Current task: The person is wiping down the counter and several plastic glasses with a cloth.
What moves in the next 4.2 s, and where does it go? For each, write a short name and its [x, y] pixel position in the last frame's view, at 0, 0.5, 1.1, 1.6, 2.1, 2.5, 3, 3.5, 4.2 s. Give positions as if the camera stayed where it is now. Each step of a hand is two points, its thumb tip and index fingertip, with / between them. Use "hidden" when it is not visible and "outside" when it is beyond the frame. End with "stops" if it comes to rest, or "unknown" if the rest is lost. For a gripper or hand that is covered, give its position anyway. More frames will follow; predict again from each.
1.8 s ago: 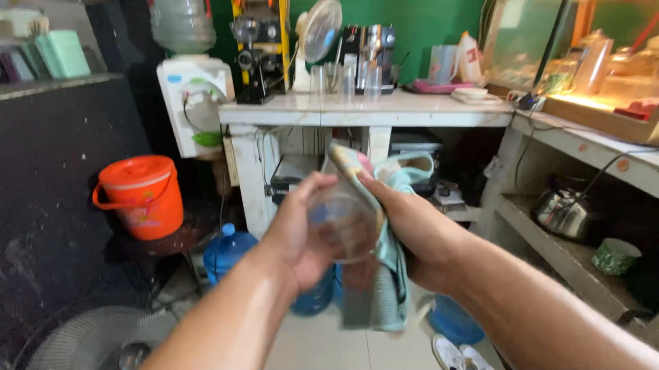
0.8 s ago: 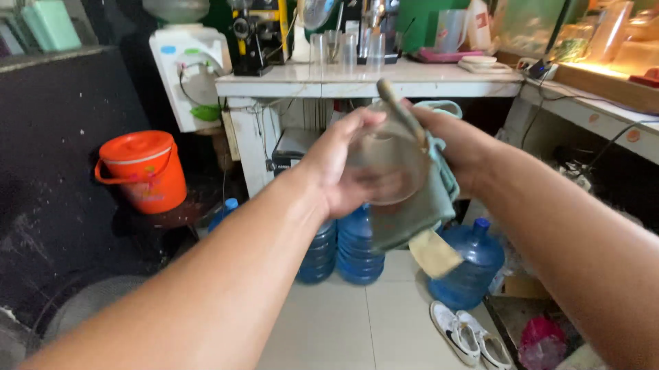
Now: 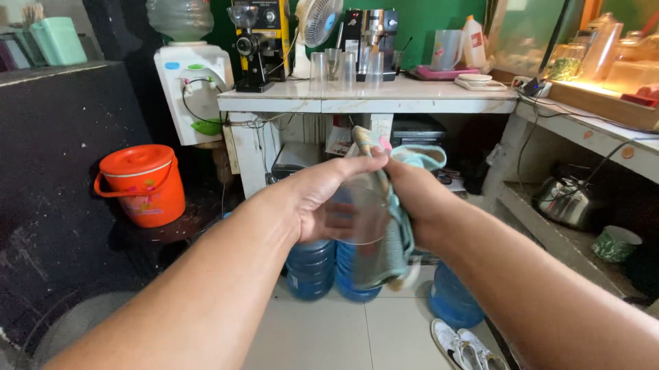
clear plastic cup: [357, 200] [360, 219] [332, 201] [341, 214] [333, 207] [338, 211] [335, 210] [357, 194] [356, 199]
teal patterned cloth: [391, 216] [399, 219] [367, 220] [381, 215] [371, 209] [384, 206] [366, 237] [397, 207] [404, 211]
left hand: [366, 160]/[374, 182] [359, 172]/[374, 201] [324, 157]/[345, 190] [343, 173]/[358, 195] [332, 158]/[359, 191] [326, 156]/[358, 195] [337, 160]/[353, 184] [360, 153]/[376, 174] [359, 148]/[368, 177]
right hand: [373, 150]/[349, 181] [400, 157]/[368, 181] [373, 162]/[326, 196] [370, 162]/[347, 191] [357, 155]/[337, 184] [361, 150]/[341, 178] [351, 158]/[328, 185] [380, 135]/[344, 170] [372, 140]/[333, 178]

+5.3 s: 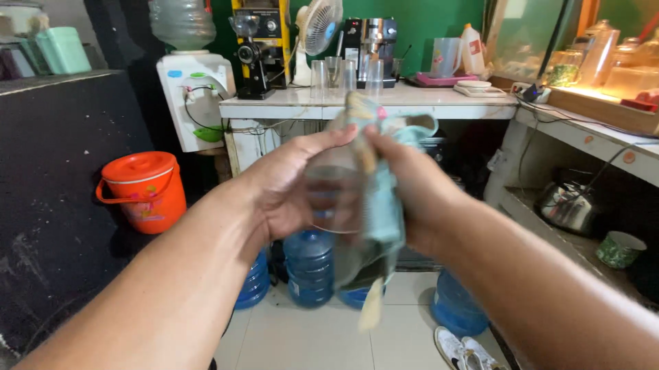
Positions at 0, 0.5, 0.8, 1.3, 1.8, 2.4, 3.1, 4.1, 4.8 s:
clear plastic cup: [334, 185] [329, 183] [338, 212] [328, 163] [245, 174] [249, 142] [258, 137] [240, 139] [245, 123]
teal patterned cloth: [376, 195] [367, 206] [397, 200] [355, 243] [313, 235] [309, 250] [318, 245] [316, 215] [320, 217]
left hand: [351, 132]/[359, 153] [334, 132]/[343, 158] [334, 164]/[357, 195] [370, 201]/[339, 162] [235, 130]/[250, 157] [243, 108]/[253, 127] [250, 98]/[262, 120] [227, 104]/[241, 126] [226, 85]/[240, 107]
right hand: [370, 124]/[338, 155] [368, 133]/[327, 175] [377, 140]/[352, 165] [380, 178]/[348, 182] [336, 167]/[322, 183] [340, 161]/[326, 201] [344, 165]/[331, 200] [329, 159]/[323, 186] [336, 151]/[323, 179]

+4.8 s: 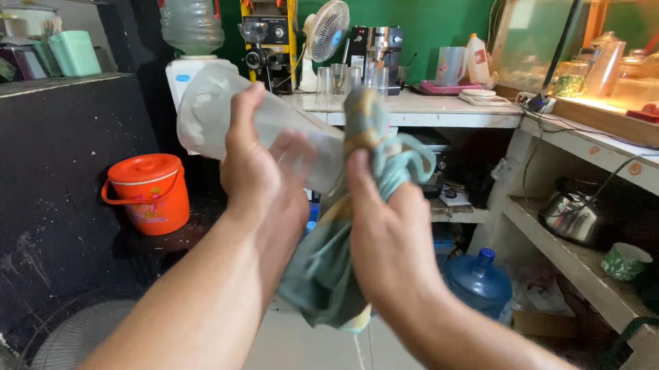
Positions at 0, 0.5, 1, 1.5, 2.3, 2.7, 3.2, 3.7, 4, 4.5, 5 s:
clear plastic cup: [264, 128] [273, 143] [255, 150] [279, 146] [255, 163] [292, 136] [278, 160] [274, 262] [313, 221] [264, 179] [289, 161]
teal patterned cloth: [340, 221] [346, 222] [328, 241] [337, 251] [335, 165] [352, 229] [338, 269] [350, 225] [365, 231] [326, 182] [384, 310]
left hand: [249, 91]/[258, 112] [255, 112]/[260, 139] [262, 117]/[264, 136] [272, 114]/[273, 134] [270, 131]/[298, 157] [312, 110]/[322, 114] [300, 138]/[283, 141] [336, 260]/[352, 197] [358, 235]/[342, 214] [292, 146]/[329, 164] [278, 123]/[298, 138]
right hand: [357, 156]/[342, 184] [364, 155]/[349, 192] [350, 173]/[344, 200] [348, 175]/[338, 191] [354, 179]/[349, 145] [392, 163]/[360, 181] [354, 192]/[317, 216] [322, 199]/[345, 167] [344, 182]/[351, 217] [344, 170]/[334, 163] [332, 216]/[338, 208]

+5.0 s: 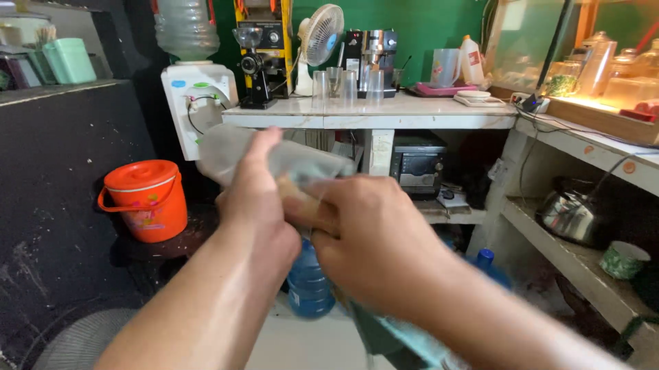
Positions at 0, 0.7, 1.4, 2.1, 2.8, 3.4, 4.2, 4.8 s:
clear plastic cup: [278, 166] [320, 174] [289, 179] [332, 180] [367, 187] [377, 163] [388, 149] [366, 192]
teal patterned cloth: [376, 319] [369, 270] [327, 271] [356, 231] [375, 233] [378, 209] [399, 245] [386, 277]
left hand: [266, 128]/[287, 143] [312, 136]/[347, 156] [277, 135]/[304, 156] [334, 155]/[356, 173] [364, 149]/[383, 173] [392, 133]/[406, 162] [383, 96]/[365, 135] [373, 157]/[370, 191]
right hand: [322, 223]/[328, 214] [316, 180]/[293, 161] [321, 217]/[309, 182] [338, 172]/[300, 165] [364, 187]/[343, 176] [368, 174]/[354, 152] [359, 159]/[348, 108] [349, 218]/[329, 174]

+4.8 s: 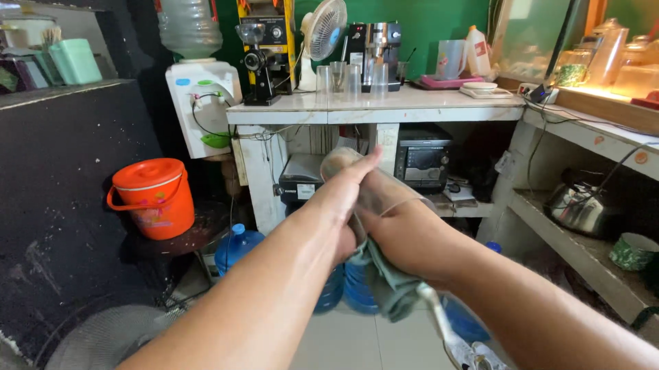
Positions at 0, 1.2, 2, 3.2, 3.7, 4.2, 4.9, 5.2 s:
clear plastic cup: [369, 190] [376, 173] [385, 166] [383, 195] [363, 157] [339, 127] [315, 145] [333, 169]
teal patterned cloth: [389, 275] [386, 235] [395, 222] [383, 261] [377, 223] [403, 232] [365, 145] [394, 175]
left hand: [375, 155]/[373, 188] [391, 132]/[393, 162] [350, 127]/[386, 144] [368, 160]/[371, 183] [329, 121]/[361, 134] [342, 96]/[345, 105] [304, 106]/[333, 114] [343, 119]/[378, 121]
right hand: [351, 216]/[330, 173] [366, 182]/[341, 151] [382, 162]/[356, 138] [361, 193]/[345, 178] [389, 166]/[363, 163] [383, 151]/[356, 176] [414, 129]/[426, 92] [399, 150]/[415, 135]

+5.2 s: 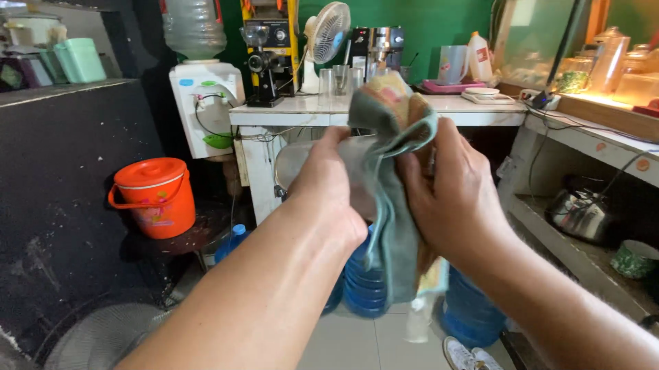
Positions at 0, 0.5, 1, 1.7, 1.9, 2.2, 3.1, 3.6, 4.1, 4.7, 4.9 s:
clear plastic cup: [335, 173] [343, 160] [333, 155] [346, 167] [319, 163] [329, 165] [338, 130] [328, 143] [329, 143] [339, 139] [343, 139]
teal patterned cloth: [396, 180] [412, 150] [401, 158] [365, 118] [375, 206] [364, 134] [400, 130] [384, 187] [379, 201] [397, 139] [382, 110]
left hand: [346, 122]/[381, 125] [362, 95]/[371, 121] [338, 104]/[352, 137] [331, 91]/[370, 100] [317, 116]/[334, 140] [311, 102]/[332, 125] [325, 88]/[336, 107] [329, 92]/[353, 115] [336, 99]/[344, 115] [325, 91]/[333, 120] [337, 67]/[363, 73]
right hand: [402, 154]/[418, 140] [416, 133]/[438, 103] [403, 134]/[410, 92] [388, 121]/[386, 74] [387, 157]/[395, 145] [379, 137]/[385, 94] [412, 123]/[417, 89] [403, 143]/[406, 121] [395, 157]/[397, 146] [411, 139]/[417, 102] [394, 97]/[402, 50]

